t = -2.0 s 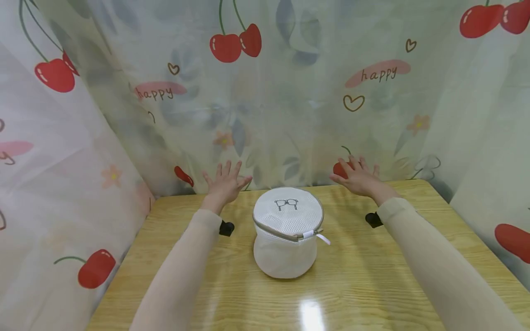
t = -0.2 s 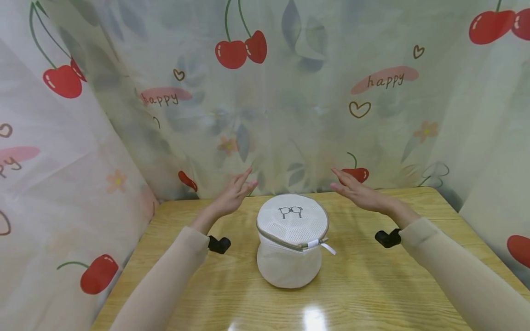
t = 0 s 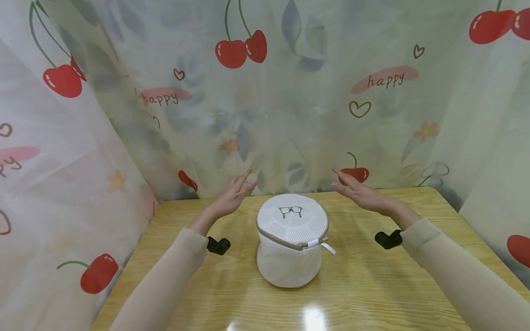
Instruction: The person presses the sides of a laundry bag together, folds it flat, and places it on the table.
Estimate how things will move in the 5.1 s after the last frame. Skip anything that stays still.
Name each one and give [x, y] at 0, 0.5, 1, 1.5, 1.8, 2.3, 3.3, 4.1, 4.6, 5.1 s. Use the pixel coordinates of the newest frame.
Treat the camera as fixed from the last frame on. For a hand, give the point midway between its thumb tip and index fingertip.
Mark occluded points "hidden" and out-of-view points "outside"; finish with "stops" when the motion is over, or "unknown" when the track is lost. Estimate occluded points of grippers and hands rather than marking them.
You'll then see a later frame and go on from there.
left hand: [255, 175] [255, 177] [256, 183] [256, 186] [256, 190] [258, 197] [269, 211] [275, 215] [275, 217] [278, 202]

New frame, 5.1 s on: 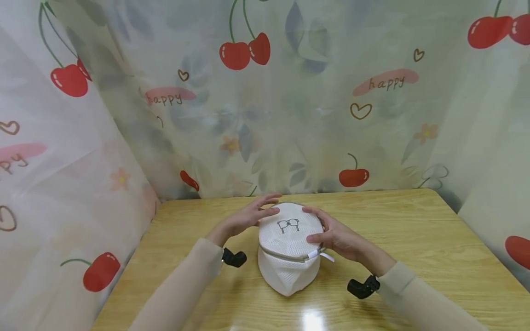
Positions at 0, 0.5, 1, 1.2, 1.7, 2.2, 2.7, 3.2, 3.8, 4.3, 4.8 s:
white mesh laundry bag: [290, 247] [289, 249] [288, 252] [287, 252] [287, 250] [284, 251] [284, 250] [282, 252] stops
left hand: [280, 202] [287, 207] [289, 215] [287, 215] [285, 213] [283, 215] [282, 216] [279, 221] [276, 224] [274, 223] [262, 207]
right hand: [304, 220] [303, 222] [302, 224] [305, 224] [306, 244] [297, 252] [295, 250] [288, 251] [286, 257] [296, 245] [320, 220]

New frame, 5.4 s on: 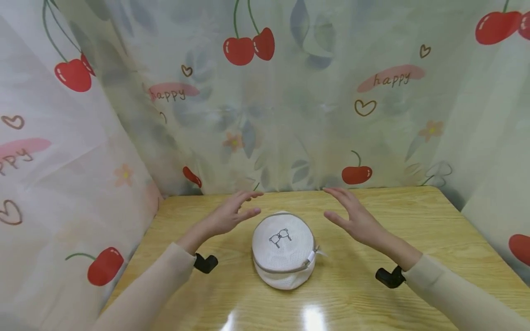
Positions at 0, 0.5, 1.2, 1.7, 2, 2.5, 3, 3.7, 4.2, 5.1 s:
left hand: [263, 201] [268, 214] [274, 230] [280, 238] [281, 244] [281, 246] [280, 244] [290, 268] unknown
right hand: [322, 200] [306, 211] [289, 231] [289, 239] [290, 244] [289, 246] unknown

